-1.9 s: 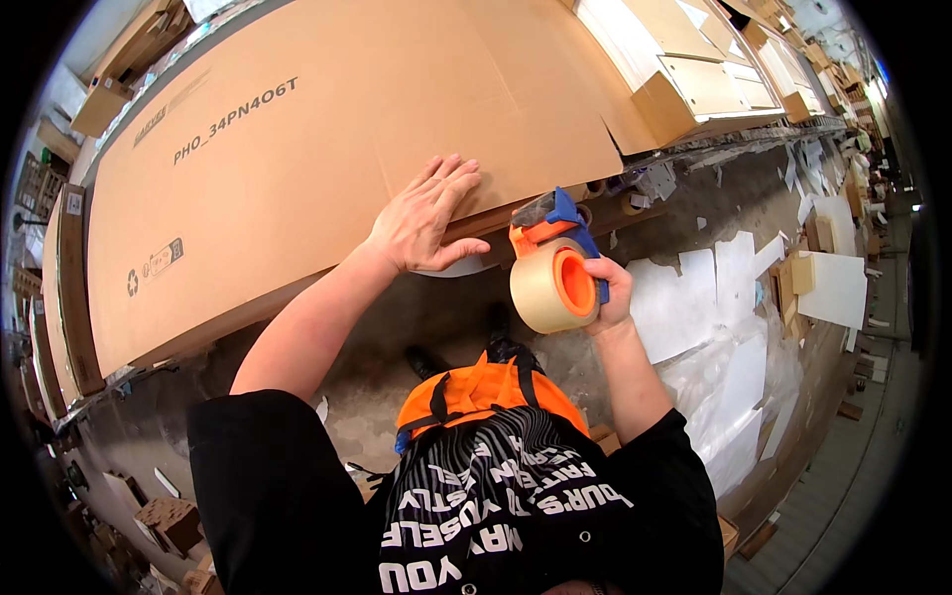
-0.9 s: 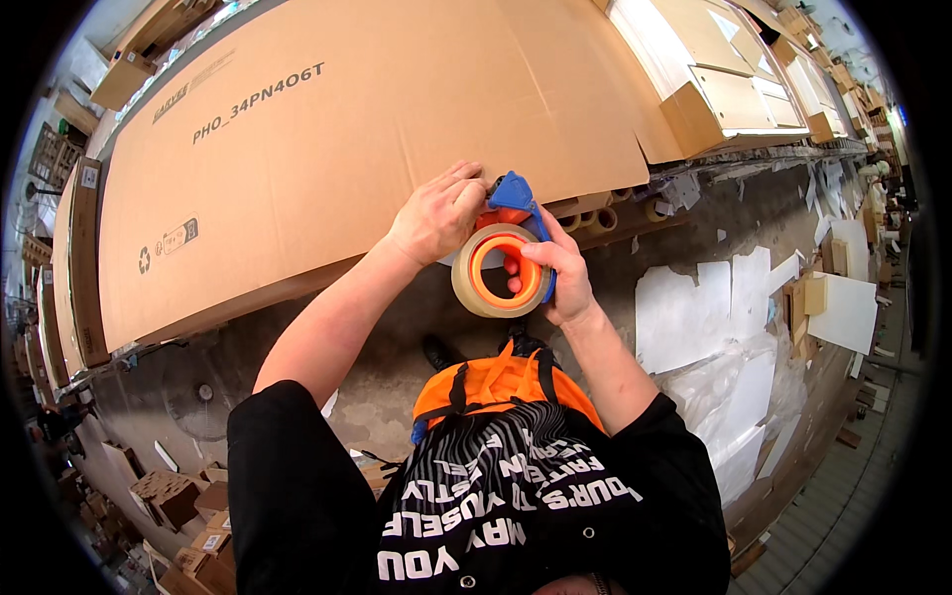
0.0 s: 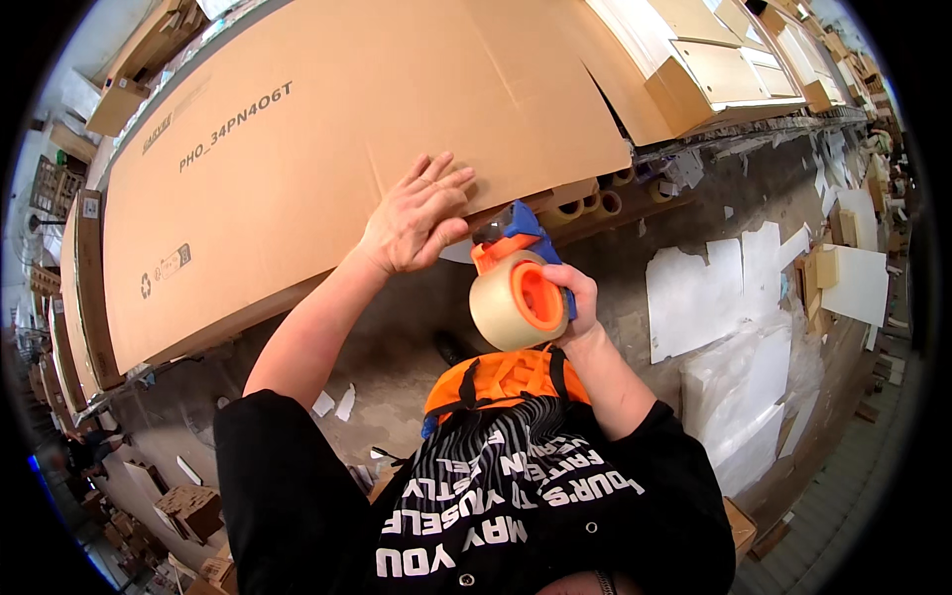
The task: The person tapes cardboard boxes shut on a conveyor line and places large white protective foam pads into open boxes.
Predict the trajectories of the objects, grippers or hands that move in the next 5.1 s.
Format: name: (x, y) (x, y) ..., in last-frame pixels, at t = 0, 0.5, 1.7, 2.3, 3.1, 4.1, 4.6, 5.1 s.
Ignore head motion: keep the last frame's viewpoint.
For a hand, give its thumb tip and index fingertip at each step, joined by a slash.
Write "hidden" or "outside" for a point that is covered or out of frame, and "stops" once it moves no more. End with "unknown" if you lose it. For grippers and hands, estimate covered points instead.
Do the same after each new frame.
orange and blue tape dispenser: (518, 281) (498, 266) (558, 251) (512, 294) (341, 182) hidden hidden (205, 248)
large flat cardboard box marked PHO_34PN406T: (305, 164) (305, 164) (305, 164) (305, 164) (305, 164) (265, 159) (261, 190) (247, 191)
left hand: (466, 224)/(459, 202) (462, 221)/(462, 213) (459, 228)/(466, 170) (470, 229)/(467, 160) (208, 323)/(174, 300) (173, 353)/(171, 343) (173, 362)/(177, 358) (171, 360)/(172, 360)
right hand: (551, 269)/(508, 266) (525, 255)/(493, 249) (552, 254)/(553, 223) (511, 300)/(518, 279) (377, 161)/(379, 127) (158, 130)/(159, 103) (140, 130)/(154, 111) (221, 357)/(198, 308)

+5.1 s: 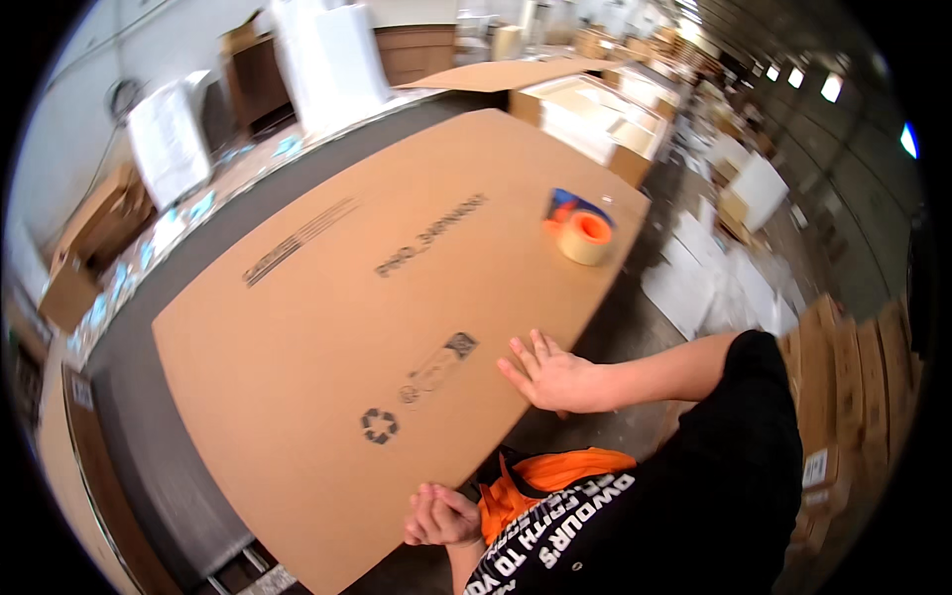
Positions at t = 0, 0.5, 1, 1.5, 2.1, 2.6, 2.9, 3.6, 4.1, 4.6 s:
orange and blue tape dispenser: (580, 228) (580, 228) (548, 247) (535, 307) (576, 380) (558, 491) (343, 476) (470, 543) (598, 468) (593, 476)
large flat cardboard box marked PHO_34PN406T: (439, 283) (440, 270) (418, 306) stops
left hand: (438, 489)/(436, 492) (499, 420)/(474, 362) (492, 447)/(480, 383) (490, 433)/(488, 372) (489, 442)/(488, 383) (392, 534)/(356, 496) (380, 535)/(348, 510) (412, 520)/(353, 475) (495, 504)/(447, 485) (506, 486)/(517, 490)
right hand: (547, 405)/(500, 363) (514, 382)/(510, 369) (564, 250)/(544, 231) (541, 290)/(518, 278) (585, 393)/(572, 377) (556, 493)/(546, 469) (362, 505)/(348, 473) (444, 562)/(441, 548) (613, 476)/(604, 469) (624, 467)/(603, 489)

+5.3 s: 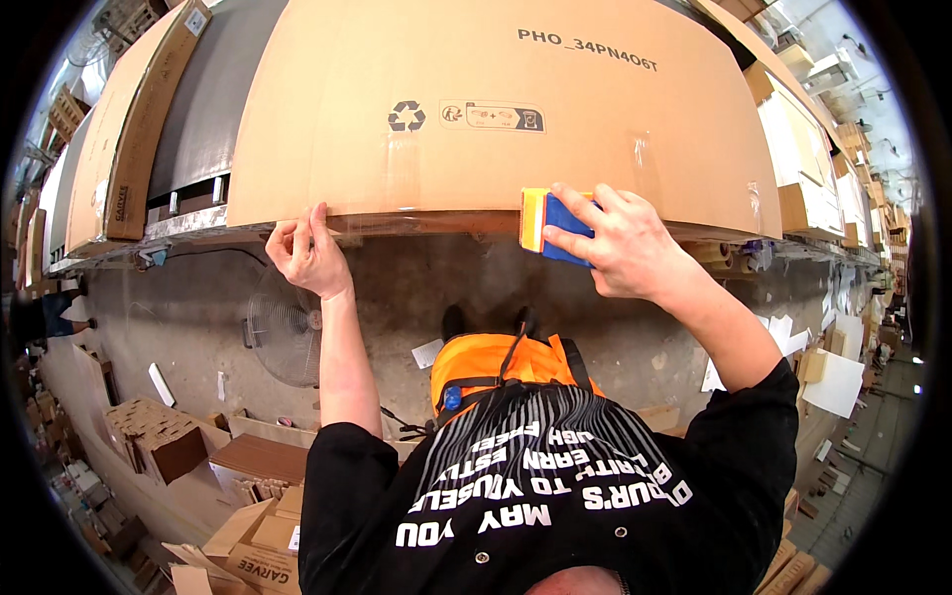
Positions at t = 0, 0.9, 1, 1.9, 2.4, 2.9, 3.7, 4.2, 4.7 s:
orange and blue tape dispenser: (558, 226) (669, 223) (738, 234) (773, 317) (782, 233) (721, 232) (488, 147) stops
large flat cardboard box marked PHO_34PN406T: (565, 89) (565, 89) (565, 89) (565, 89) (565, 89) (503, 89) (506, 40) (479, 65) (464, 48)
left hand: (321, 207)/(304, 210) (311, 207)/(301, 181) (297, 202)/(283, 181) (724, 239)/(732, 188) (533, 222)/(533, 148) (402, 198)/(362, 131) (576, 177)/(563, 129) (569, 157)/(523, 120) (542, 134)/(504, 113)
right hand: (599, 256)/(556, 231) (644, 266)/(631, 245) (715, 265)/(698, 245) (733, 329)/(729, 313) (742, 237)/(742, 199) (733, 254)/(725, 234) (563, 81)/(560, 81) (676, 73)/(686, 61) (664, 50)/(674, 55)

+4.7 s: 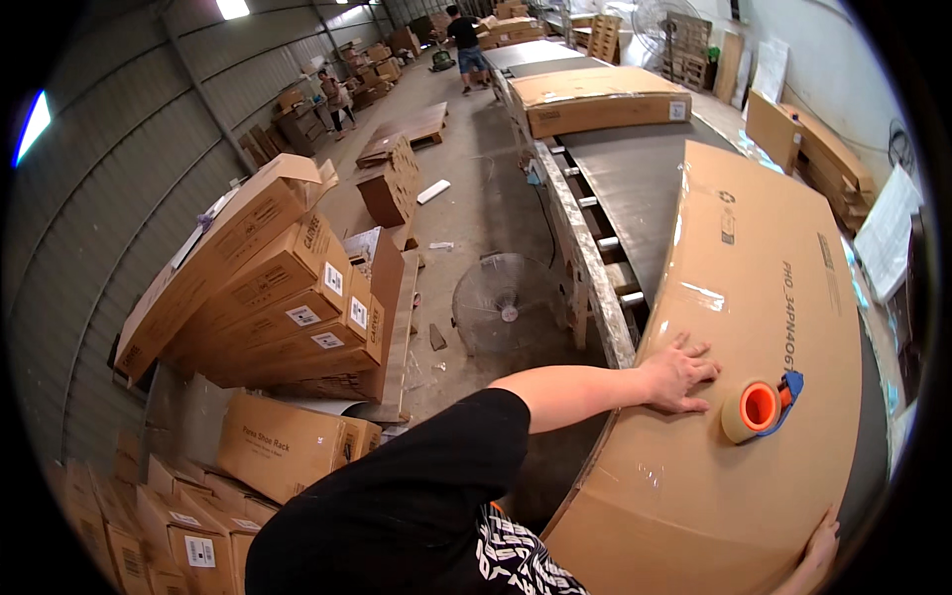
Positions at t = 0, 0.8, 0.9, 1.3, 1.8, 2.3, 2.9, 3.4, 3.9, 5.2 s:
orange and blue tape dispenser: (760, 408) (760, 408) (760, 408) (760, 408) (760, 408) (671, 318) (652, 545) (584, 557) (521, 540) (475, 307)
large flat cardboard box marked PHO_34PN406T: (759, 342) (719, 347) (721, 348) (717, 357) (717, 339) (717, 328) stops
left hand: (704, 410)/(711, 377) (507, 399)/(560, 355) (516, 396)/(564, 354) (541, 371)/(571, 339) (551, 445)/(612, 410) (599, 498)/(655, 473) (606, 499)/(660, 479) (609, 506)/(634, 544) (592, 463)/(632, 489) (504, 315)/(541, 277)
right hand: (831, 511)/(831, 527) (667, 580)/outside (663, 581)/outside (641, 577)/outside (634, 556)/(627, 550) (663, 312)/(688, 345) (662, 543)/(682, 547) (577, 523)/(593, 528) (514, 535)/(537, 542) (477, 355)/(512, 340)

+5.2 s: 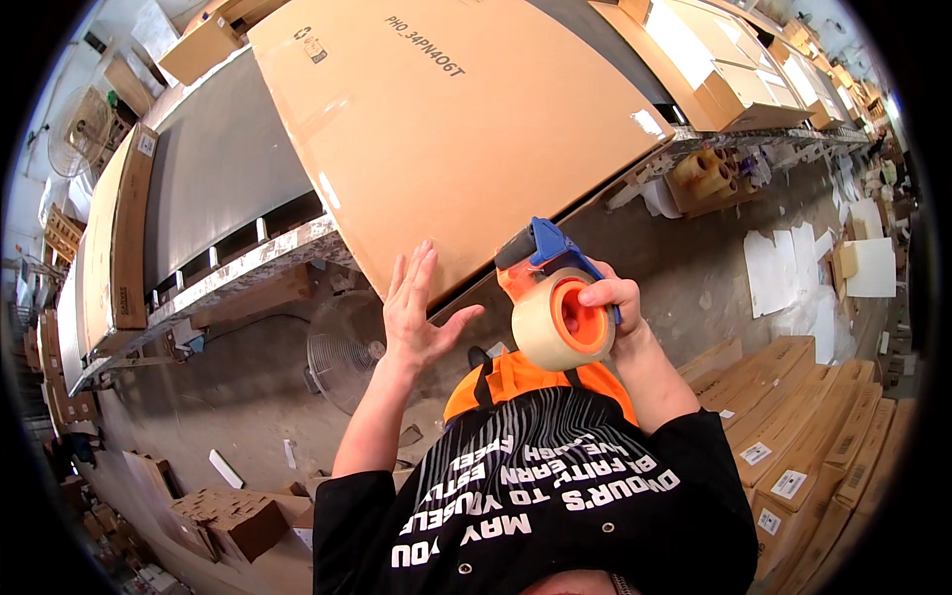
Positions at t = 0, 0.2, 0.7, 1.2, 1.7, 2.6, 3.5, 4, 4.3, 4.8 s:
orange and blue tape dispenser: (556, 297) (533, 309) (504, 334) (503, 362) (497, 311) (481, 342) (614, 194) (612, 163) (598, 170) (436, 393)
left hand: (473, 306)/(434, 249) (487, 301)/(458, 257) (463, 283)/(453, 288) (444, 279)/(444, 280) (416, 313)/(384, 276) (394, 307)/(387, 229) (261, 307)/(290, 288) (606, 135)/(610, 114) (600, 121)/(589, 111) (471, 293)/(466, 280)
right hand: (589, 296)/(541, 268) (575, 305)/(523, 275) (544, 321)/(500, 299) (537, 349)/(491, 342) (537, 296)/(505, 266) (488, 341)/(481, 321) (614, 213)/(603, 181) (596, 173)/(587, 150) (587, 184)/(576, 160) (431, 411)/(438, 360)

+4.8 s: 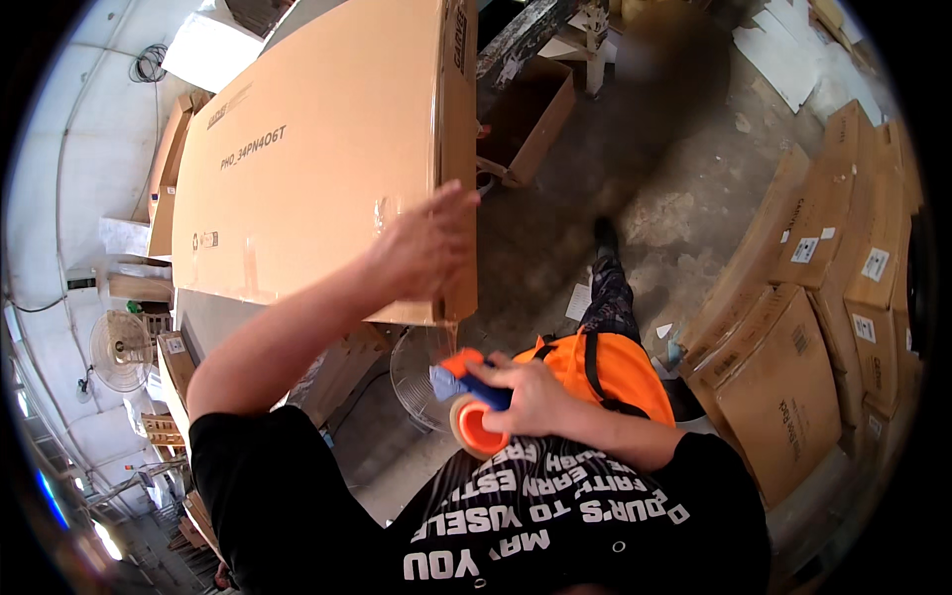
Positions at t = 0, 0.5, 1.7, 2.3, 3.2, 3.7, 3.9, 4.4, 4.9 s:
orange and blue tape dispenser: (474, 400) (453, 376) (431, 402) (370, 397) (589, 127) (514, 100) (492, 160) (468, 95) (503, 216)
left hand: (461, 276)/(455, 265) (437, 339)/(470, 288) (409, 348)/(412, 291) (400, 368)/(409, 315) (446, 84)/(422, 79) (478, 85)/(418, 67) (466, 98)/(437, 100) (453, 93)/(397, 67) (426, 99)/(412, 121)
right hand: (487, 418)/(471, 361) (448, 397)/(432, 357) (439, 407)/(420, 373) (392, 414)/(375, 397) (604, 132)/(583, 105) (523, 97)/(484, 108) (514, 153)/(500, 156) (483, 85)/(446, 97) (531, 206)/(480, 212)

